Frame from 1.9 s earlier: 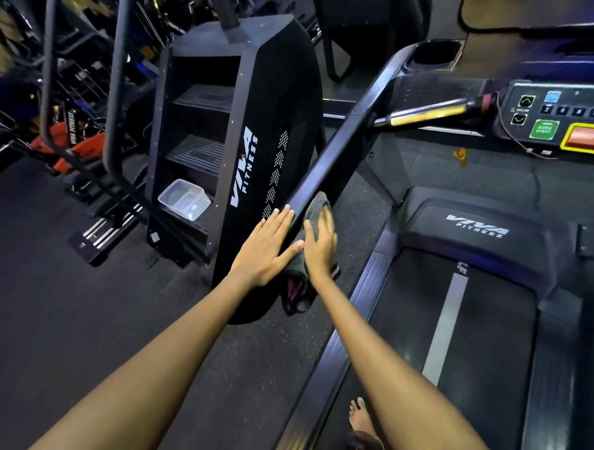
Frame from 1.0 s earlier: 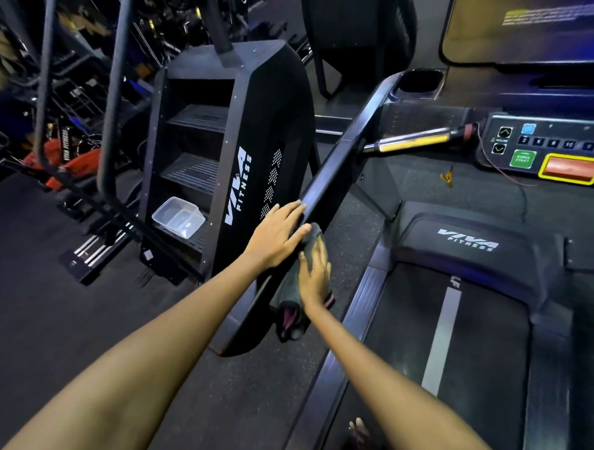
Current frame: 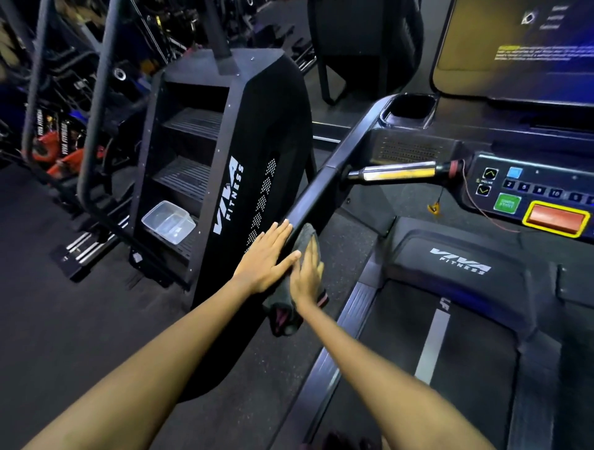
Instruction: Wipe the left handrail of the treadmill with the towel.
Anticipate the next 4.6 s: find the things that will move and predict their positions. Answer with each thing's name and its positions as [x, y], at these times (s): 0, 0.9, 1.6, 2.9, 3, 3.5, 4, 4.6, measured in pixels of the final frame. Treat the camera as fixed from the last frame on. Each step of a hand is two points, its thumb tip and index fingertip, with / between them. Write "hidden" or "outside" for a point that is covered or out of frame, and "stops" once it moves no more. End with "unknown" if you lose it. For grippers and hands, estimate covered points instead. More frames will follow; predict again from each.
gray and pink towel: [292, 283] [310, 251] [332, 230] [330, 233] [326, 235] stops
left hand: [298, 254]/[290, 223] [321, 209]/[310, 194] [327, 212]/[312, 191] stops
right hand: [297, 252]/[310, 235] [313, 232]/[322, 211] [332, 198]/[342, 184] [330, 203]/[338, 188] [326, 206]/[335, 191] [321, 209]/[333, 193] [321, 214]/[331, 196] [325, 211]/[335, 193]

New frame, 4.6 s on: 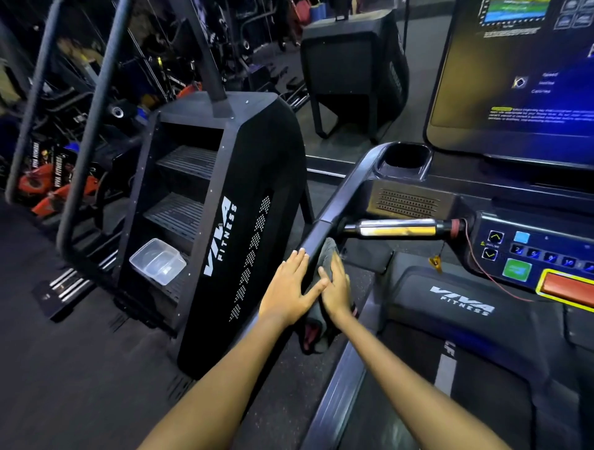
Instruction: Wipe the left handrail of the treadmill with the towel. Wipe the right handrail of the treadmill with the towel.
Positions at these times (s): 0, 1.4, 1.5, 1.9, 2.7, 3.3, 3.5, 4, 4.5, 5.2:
gray and pink towel: [322, 297] [277, 382] [273, 384] [259, 407] [239, 446] outside outside [304, 436] [423, 442] outside
left hand: [328, 279]/[306, 251] [300, 332]/[288, 287] [300, 333]/[287, 286] [272, 385]/[272, 310] [272, 344]/[269, 306] [274, 350]/[268, 309] [273, 351]/[267, 310] [312, 371]/[289, 355] [415, 389]/[417, 401] outside
right hand: [321, 268]/[331, 247] [284, 346]/[292, 314] [281, 347]/[291, 316] [266, 366]/[279, 336] [246, 386]/[264, 351] [234, 412]/[257, 380] [216, 444]/[241, 407] [309, 384]/[318, 351] [437, 398]/[449, 379] outside

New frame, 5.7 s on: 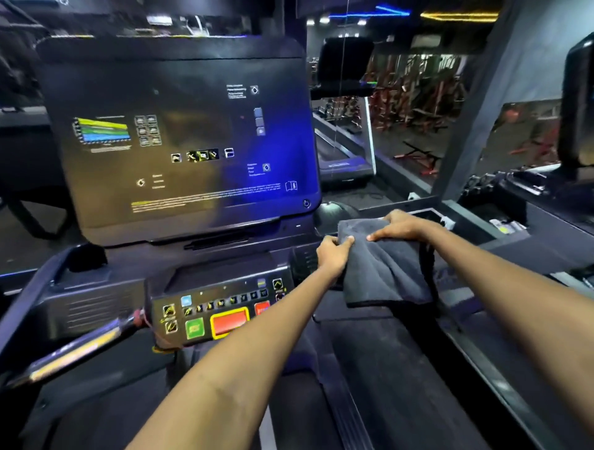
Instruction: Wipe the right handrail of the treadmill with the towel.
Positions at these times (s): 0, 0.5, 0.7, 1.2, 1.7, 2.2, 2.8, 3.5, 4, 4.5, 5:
gray and pink towel: [385, 263] [359, 225] [362, 231] [355, 223] [356, 220] [357, 217] [350, 212] [364, 226] [382, 234] [381, 236] [378, 231]
left hand: [351, 236]/[345, 243] [341, 223]/[334, 223] [341, 229]/[332, 225] [338, 255]/[319, 220] [341, 243]/[320, 219] [350, 248]/[320, 219] [355, 253]/[323, 217] [346, 245]/[320, 217] [344, 225]/[327, 207] [338, 214]/[327, 207] [339, 214]/[328, 206]
right hand: [365, 239]/[383, 238] [346, 211]/[349, 191] [326, 218]/[332, 216] [323, 220]/[313, 211] [321, 220]/[314, 212] [330, 213]/[323, 206] [316, 208]/[311, 200] [328, 229]/[317, 222] [357, 230]/[347, 221] [361, 222]/[356, 214] [356, 217]/[352, 210]

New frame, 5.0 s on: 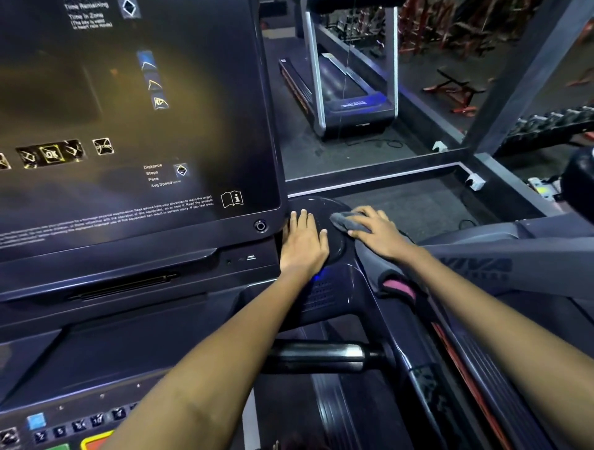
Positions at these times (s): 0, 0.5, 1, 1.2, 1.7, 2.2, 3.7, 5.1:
gray and pink towel: [379, 253] [363, 231] [351, 219] [361, 227] [398, 284] [397, 289] [340, 281] [333, 280]
left hand: [322, 228]/[307, 210] [323, 227]/[307, 209] [321, 227]/[307, 210] [321, 227]/[307, 211] [320, 230]/[309, 212] [305, 267]/[305, 254] [267, 315]/[235, 281] [304, 370]/[275, 332]
right hand: [348, 230]/[344, 216] [335, 206]/[333, 199] [323, 201]/[314, 198] [340, 213]/[337, 208] [365, 265]/[353, 250] [356, 267]/[346, 253] [306, 298]/[282, 286] [296, 306]/[274, 305]

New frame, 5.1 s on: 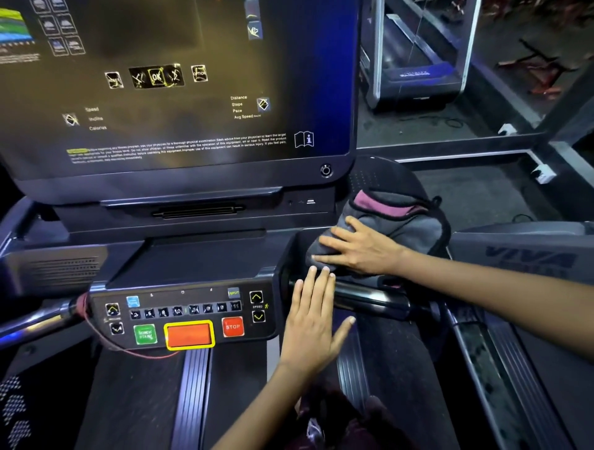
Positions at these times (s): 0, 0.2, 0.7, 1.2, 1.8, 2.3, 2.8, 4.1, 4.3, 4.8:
gray and pink towel: [385, 236] [397, 237] [404, 230] [396, 231] [390, 233] [421, 233] [458, 257] [456, 264] [470, 296] [480, 308]
left hand: [351, 307]/[326, 271] [348, 313]/[326, 272] [347, 312]/[326, 272] [343, 316]/[325, 273] [340, 317]/[324, 274] [339, 318]/[325, 274] [338, 318]/[324, 274] [370, 258]/[376, 215] [367, 247]/[374, 216] [382, 237]/[391, 204]
right hand: [345, 255]/[323, 252] [367, 255]/[347, 260] [377, 245]/[353, 245] [368, 251]/[355, 253] [368, 260]/[347, 260] [386, 239]/[368, 244] [397, 260]/[398, 250] [425, 242]/[408, 234] [438, 270]/[419, 259] [452, 280]/[438, 253]

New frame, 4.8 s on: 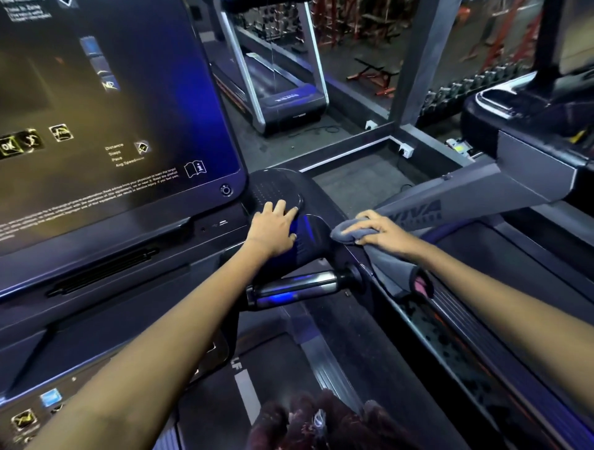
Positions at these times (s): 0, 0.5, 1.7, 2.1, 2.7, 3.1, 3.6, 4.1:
gray and pink towel: [384, 256] [393, 269] [433, 346] [435, 361] [421, 350] [428, 364] [431, 382] [427, 394]
left hand: [296, 231]/[293, 202] [319, 241]/[330, 198] [319, 245]/[329, 200] [350, 243]/[357, 227] [357, 261]/[377, 237] [359, 264]/[378, 238] [386, 278]/[381, 242] [390, 291]/[390, 251]
right hand: [359, 244]/[342, 227] [367, 255]/[352, 242] [388, 311]/[394, 287] [396, 321]/[404, 298] [405, 288]/[409, 272] [399, 304]/[405, 280] [424, 313]/[436, 303] [435, 333]/[453, 319]

